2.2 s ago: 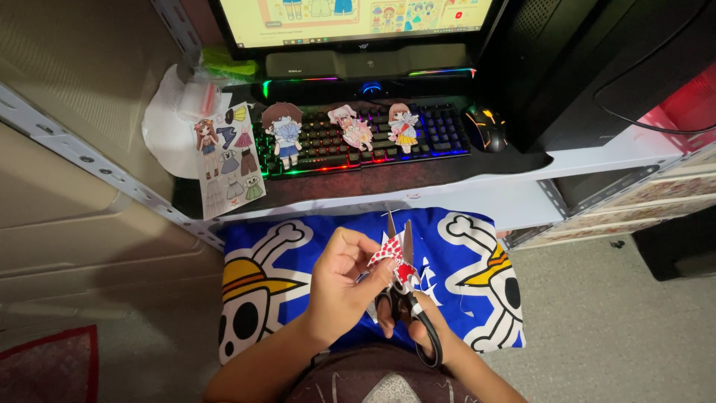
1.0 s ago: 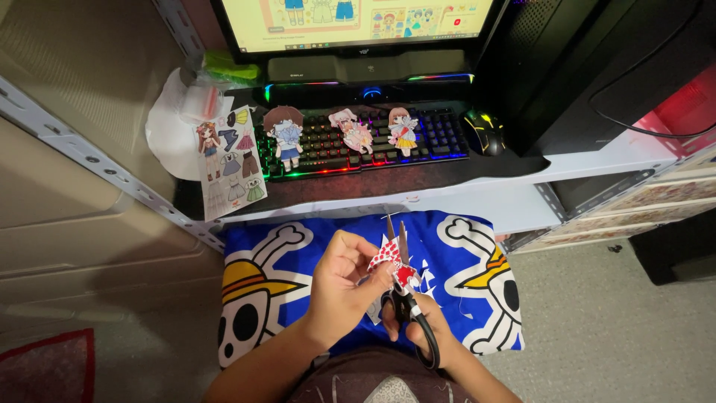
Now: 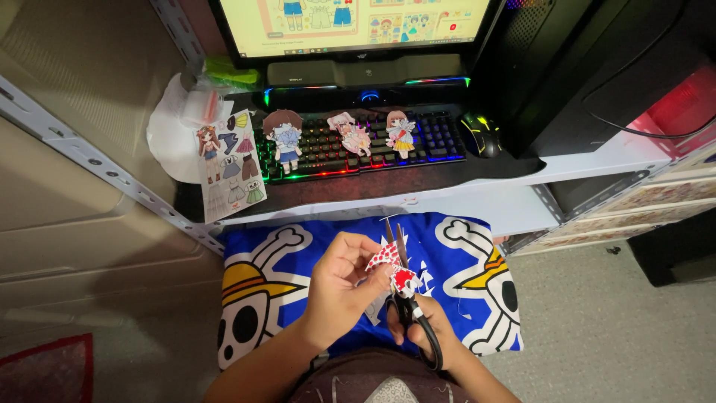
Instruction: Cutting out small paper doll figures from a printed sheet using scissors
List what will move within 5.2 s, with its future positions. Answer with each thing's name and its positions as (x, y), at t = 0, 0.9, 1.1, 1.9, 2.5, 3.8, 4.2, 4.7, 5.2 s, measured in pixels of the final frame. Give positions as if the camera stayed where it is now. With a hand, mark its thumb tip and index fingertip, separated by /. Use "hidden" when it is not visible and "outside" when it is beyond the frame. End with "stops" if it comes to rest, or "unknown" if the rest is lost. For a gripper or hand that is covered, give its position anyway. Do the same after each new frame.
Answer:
black-handled scissors: (405, 293) (414, 301) (416, 304) (419, 311) (420, 308) (449, 249) (456, 242) (463, 251) (435, 261)
red and white patterned paper dress: (393, 265) (396, 276) (399, 281) (404, 293) (407, 291) (393, 283) (383, 218) (402, 133) (402, 133)
left hand: (391, 271)/(380, 254) (393, 276)/(391, 257) (395, 281)/(397, 257) (400, 286)/(408, 267) (404, 286)/(409, 265) (384, 285)/(388, 267) (373, 215)/(371, 211) (410, 205)/(403, 191) (401, 285)/(394, 262)
right hand: (415, 332)/(398, 330) (423, 344)/(405, 342) (427, 350)/(407, 347) (429, 356)/(406, 349) (427, 350)/(405, 346) (402, 281)/(411, 276) (415, 267)/(427, 262) (426, 272)/(434, 271) (403, 283)/(413, 275)

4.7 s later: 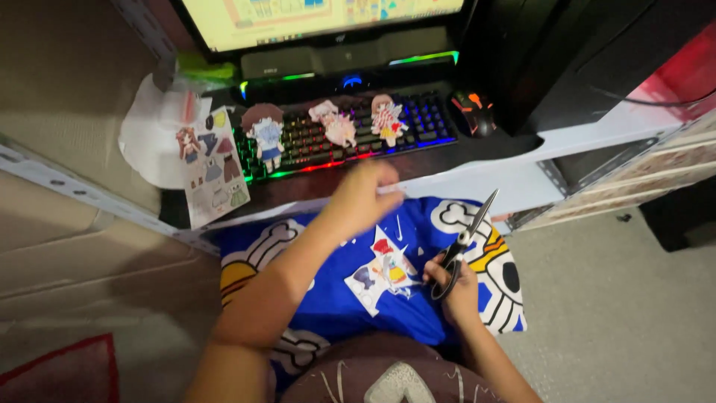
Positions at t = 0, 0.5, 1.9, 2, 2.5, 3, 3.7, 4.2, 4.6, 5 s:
black-handled scissors: (463, 238) (434, 250) (457, 236) (460, 235) (418, 263) (389, 289) stops
paper piece with yellow and blue dress: (396, 274) (402, 278) (393, 265) (393, 266) (364, 242) stops
left hand: (404, 195)/(396, 180) (400, 277)/(392, 253) (389, 264)/(390, 249) (389, 269)/(387, 256) (355, 254)/(367, 240) (366, 260)/(370, 240) (370, 264)/(367, 241) (370, 264)/(368, 241) (370, 265)/(366, 242) (368, 265)/(361, 240)
right hand: (426, 262)/(434, 261) (402, 275)/(412, 266) (413, 269)/(425, 261) (411, 269)/(424, 261) (410, 307)/(393, 287) (394, 340)/(373, 318) (396, 334)/(374, 310) stops

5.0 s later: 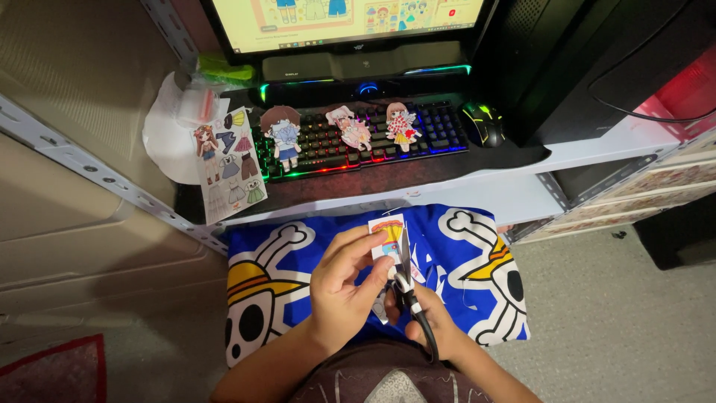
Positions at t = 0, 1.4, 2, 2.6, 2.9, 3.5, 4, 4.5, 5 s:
paper piece with yellow and blue dress: (387, 240) (401, 250) (407, 250) (412, 251) (412, 251) (406, 249) stops
left hand: (388, 260)/(383, 235) (396, 267)/(393, 242) (397, 266)/(397, 241) (398, 263)/(400, 245) (398, 265)/(401, 246) (399, 269)/(393, 247) (392, 266)/(394, 254) (394, 268)/(392, 256) (396, 272)/(392, 256)
right hand: (413, 329)/(390, 309) (425, 336)/(391, 313) (426, 336)/(394, 313) (428, 336)/(399, 314) (429, 338)/(394, 315) (428, 336)/(397, 314) (433, 335)/(394, 315) (431, 332)/(395, 314) (429, 329)/(396, 315)

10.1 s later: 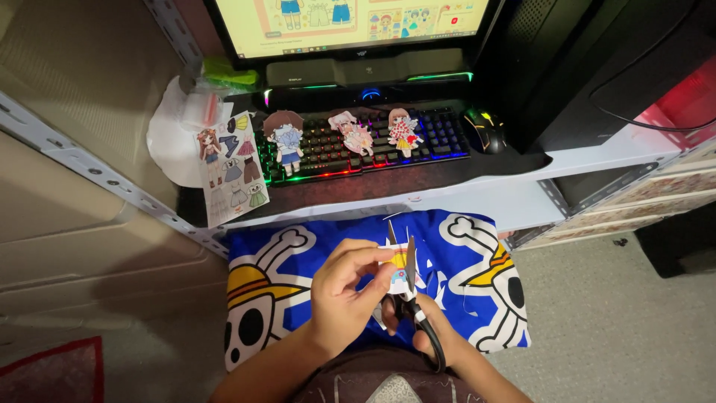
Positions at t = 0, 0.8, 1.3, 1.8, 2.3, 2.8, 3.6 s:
right hand: (424, 340)/(392, 324) (421, 335)/(389, 321) (419, 334)/(393, 324) (420, 332)/(394, 320) (417, 332)/(396, 327) (416, 332)/(397, 321) (410, 332)/(405, 339)

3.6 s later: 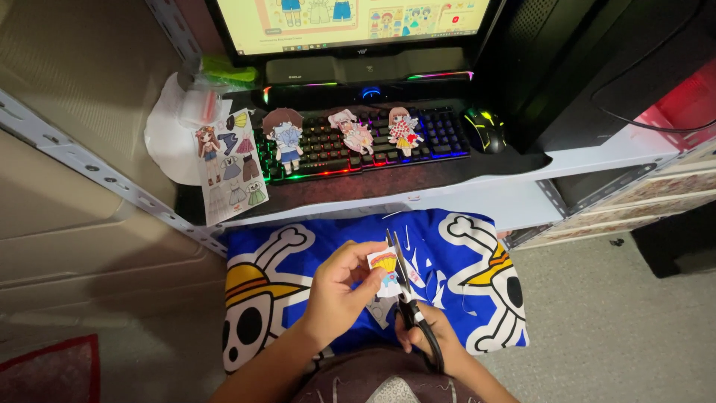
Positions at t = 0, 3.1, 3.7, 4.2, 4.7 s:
black-handled scissors: (406, 294) hidden (460, 332) (489, 292) (415, 326)
paper piece with yellow and blue dress: (385, 270) (377, 263) (388, 272) (347, 259) (379, 256)
left hand: (384, 272)/(385, 248) (374, 266)/(369, 244) (383, 283)/(389, 262) (342, 263)/(344, 246) (380, 266)/(378, 261)

